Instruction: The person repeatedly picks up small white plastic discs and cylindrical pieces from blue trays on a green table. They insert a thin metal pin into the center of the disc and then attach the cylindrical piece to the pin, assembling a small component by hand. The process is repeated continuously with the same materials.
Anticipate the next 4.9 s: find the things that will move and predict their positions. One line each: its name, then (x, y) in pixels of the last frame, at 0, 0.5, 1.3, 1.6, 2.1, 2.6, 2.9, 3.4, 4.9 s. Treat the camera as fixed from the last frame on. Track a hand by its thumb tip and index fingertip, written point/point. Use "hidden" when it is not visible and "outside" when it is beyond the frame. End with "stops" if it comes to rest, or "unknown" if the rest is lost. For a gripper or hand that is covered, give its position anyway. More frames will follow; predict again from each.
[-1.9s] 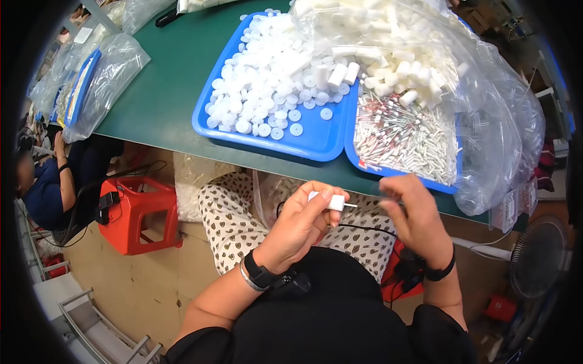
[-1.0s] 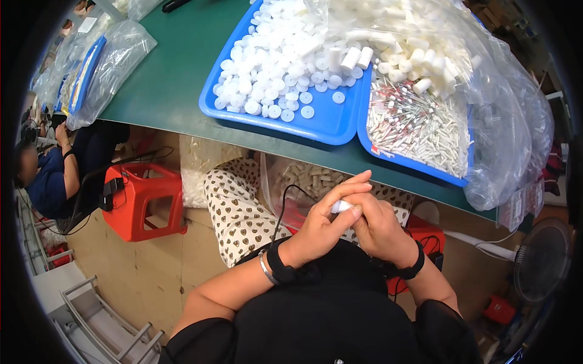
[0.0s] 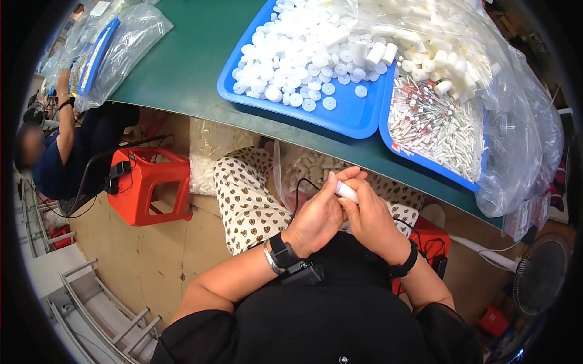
white cylinder assembly with disc and pin: (346, 191) (345, 190) (335, 196) hidden hidden hidden hidden hidden hidden
white plastic disc: hidden hidden hidden hidden hidden hidden hidden (353, 164) (365, 181)
thin white pin with wires: hidden hidden hidden hidden hidden hidden (445, 139) (395, 177) (370, 185)
left hand: (331, 171)/(358, 172) (324, 174)/(353, 171) (326, 179)/(350, 183) (310, 173)/(313, 172) (361, 109)/(366, 92) (355, 105)/(361, 94) (364, 100)/(373, 84) (349, 158)/(367, 154) (357, 180)/(373, 175)
right hand: (343, 199)/(345, 185) (340, 195)/(340, 184) (335, 195)/(331, 201) (346, 201)/(350, 181) (441, 148)/(435, 139) (440, 143)/(442, 132) (447, 140)/(451, 137) (404, 184)/(408, 177) (372, 191)/(373, 190)

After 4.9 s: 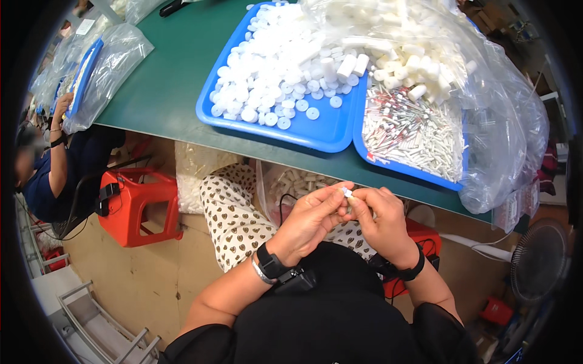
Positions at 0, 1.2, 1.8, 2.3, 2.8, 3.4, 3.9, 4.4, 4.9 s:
white plastic disc: (345, 191) (334, 210) (334, 211) (336, 209) (331, 209) (329, 210) (344, 201) (353, 191) (343, 181)
thin white pin with wires: (350, 195) (341, 210) (342, 212) (343, 210) (338, 210) (337, 211) (352, 203) (362, 192) (358, 199)
left hand: (337, 191)/(353, 185) outside outside outside outside outside outside (344, 199)/(346, 172) (330, 168)/(352, 170)
right hand: (353, 200)/(353, 199) (343, 217)/(348, 215) (342, 220)/(348, 215) (345, 216)/(350, 211) (339, 217)/(345, 214) (340, 217)/(345, 213) (352, 211)/(357, 207) (361, 202)/(361, 198) (428, 106)/(425, 91)

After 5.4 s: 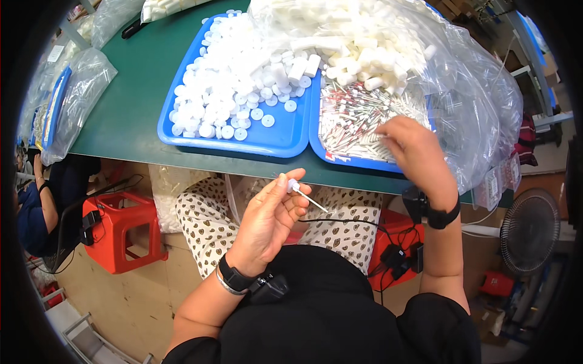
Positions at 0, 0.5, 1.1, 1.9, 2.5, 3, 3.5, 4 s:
white plastic disc: (291, 185) (300, 169) (303, 173) (310, 180) (306, 184) (312, 191) (312, 214) (308, 207)
thin white pin with wires: (311, 199) (325, 176) (324, 178) (318, 182) (325, 198) (326, 209) (318, 231) (316, 227)
white cylindrical piece: (373, 84) (373, 84) (373, 84) (373, 84) (376, 83) (332, 193) (329, 215) (326, 214)
left hand: (280, 177)/(301, 172) (289, 163)/(307, 153) (295, 171)/(306, 155) (302, 178)/(315, 165) (292, 177)/(313, 173) (304, 190)/(321, 182) (311, 213)/(317, 203) (302, 201)/(317, 200)
right hand: (389, 138)/(386, 131) (368, 170)/(370, 163) (350, 185)/(352, 179) (322, 193)/(322, 182) (383, 89)/(380, 74) (335, 198)/(326, 188) (330, 207)/(316, 203) (328, 212)/(325, 206)

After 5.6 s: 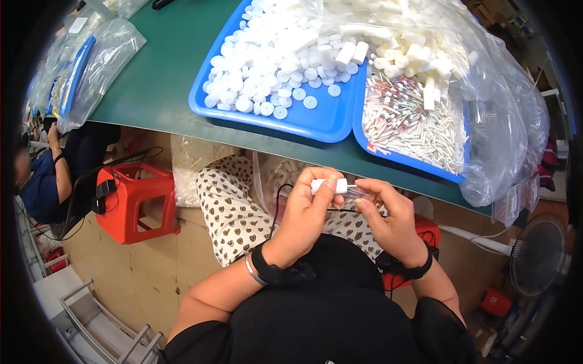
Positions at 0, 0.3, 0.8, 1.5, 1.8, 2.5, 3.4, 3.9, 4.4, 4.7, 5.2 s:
white plastic disc: (314, 187) (324, 199) (329, 196) (316, 198) (315, 196) (317, 192) hidden hidden hidden hidden hidden
thin white pin with wires: (353, 188) (357, 204) hidden hidden hidden hidden hidden hidden hidden hidden hidden
white cylindrical piece: (332, 186) (336, 201) (341, 199) (326, 200) (322, 200) (323, 200) hidden hidden hidden hidden hidden
white plastic disc: (310, 102) (310, 102) (310, 102) (310, 102) (310, 102) (310, 102) (310, 102) (325, 130) (341, 162) (356, 186) (356, 186)
thin white pin with wires: hidden hidden hidden hidden hidden hidden hidden hidden (424, 124) (431, 155) (398, 182)
left hand: (332, 182)/(337, 178) (344, 201)/(348, 178) (325, 181)/(349, 166) (310, 180)/(335, 172) (305, 181)/(331, 173) (303, 177)/(330, 176) (325, 137)/(326, 120) (318, 107)/(318, 99) (332, 153)/(347, 150) (342, 175)/(363, 176) (343, 175)/(364, 176)
right hand: (360, 203)/(360, 186) (352, 210)/(351, 195) (339, 205)/(343, 187) (326, 205)/(327, 189) (319, 201)/(322, 192) (332, 184)/(317, 206) (403, 138)/(399, 131) (402, 137)/(400, 136) (435, 135)/(431, 121) (413, 164)/(415, 154) (374, 189)/(378, 178)

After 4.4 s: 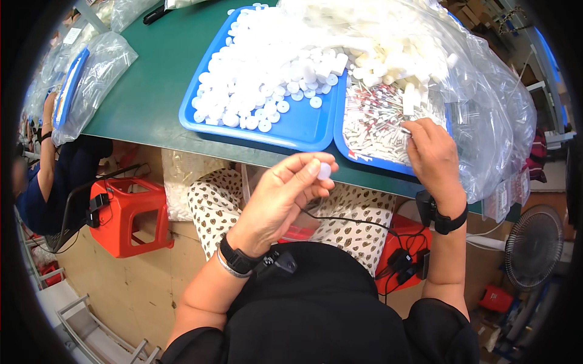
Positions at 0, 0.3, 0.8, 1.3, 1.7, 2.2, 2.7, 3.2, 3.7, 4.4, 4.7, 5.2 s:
white plastic disc: (323, 170) (340, 193) (340, 193) (340, 195) (336, 192) (337, 190) (334, 188) (328, 182) (319, 170) (333, 183) (332, 188) (331, 189)
thin white pin with wires: (405, 129) (411, 157) (381, 186) (371, 194) (351, 192) (344, 192) (341, 190) (344, 194) (340, 178) (342, 189) (336, 191) (344, 202)
left hand: (314, 161)/(330, 159) (326, 182)/(347, 182) (327, 183)/(348, 183) (329, 183)/(346, 183) (328, 184)/(340, 180) (329, 187)/(346, 186) (324, 182)/(341, 181) (318, 178)/(332, 173) (307, 167)/(320, 159) (321, 180)/(337, 175) stops
right hand: (416, 138)/(411, 125) (394, 168)/(396, 158) (358, 194)/(361, 183) (355, 198)/(354, 188) (357, 199)/(353, 190) (353, 199)/(349, 192) (352, 191)/(353, 188) (383, 143)/(384, 135) (365, 186)/(365, 181) (344, 194)/(342, 192) (336, 198)/(337, 195) (411, 111)/(417, 102)

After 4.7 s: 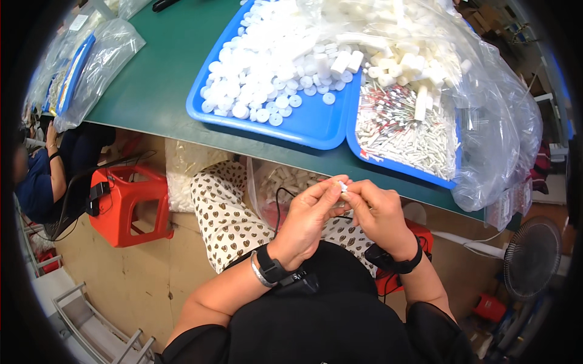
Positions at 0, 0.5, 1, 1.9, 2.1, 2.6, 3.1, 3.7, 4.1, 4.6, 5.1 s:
white plastic disc: (341, 187) (340, 187) (346, 196) (343, 200) (340, 199) (335, 211) (330, 207) (327, 201) (313, 196) (316, 202) (321, 204)
thin white pin with wires: (345, 189) (352, 202) (355, 217) (361, 229) (361, 231) (360, 236) (355, 227) (356, 221) (352, 208) (350, 205) hidden
white cylindrical piece: (420, 110) (424, 109) (366, 198) (354, 214) (357, 208) (354, 225) (349, 217) (348, 212) (333, 202) (329, 203) (333, 207)
left hand: (334, 183)/(346, 180) (331, 182)/(344, 177) (342, 200)/(354, 189) (340, 198)/(349, 190) (345, 206)/(348, 186) (345, 208)/(349, 211) (339, 201)/(346, 203) (339, 195)/(348, 204) (328, 188)/(331, 194) (338, 206)/(340, 190) (324, 190)/(342, 171)
right hand: (345, 197)/(346, 194) (423, 113)/(430, 105) (370, 199)/(356, 191) (357, 211)/(358, 204) (360, 211)/(359, 201) (443, 86)/(452, 76) (440, 97)/(443, 87) (453, 135)/(457, 110) (355, 218)/(361, 198) (345, 214)/(347, 199) (330, 215)/(332, 198)

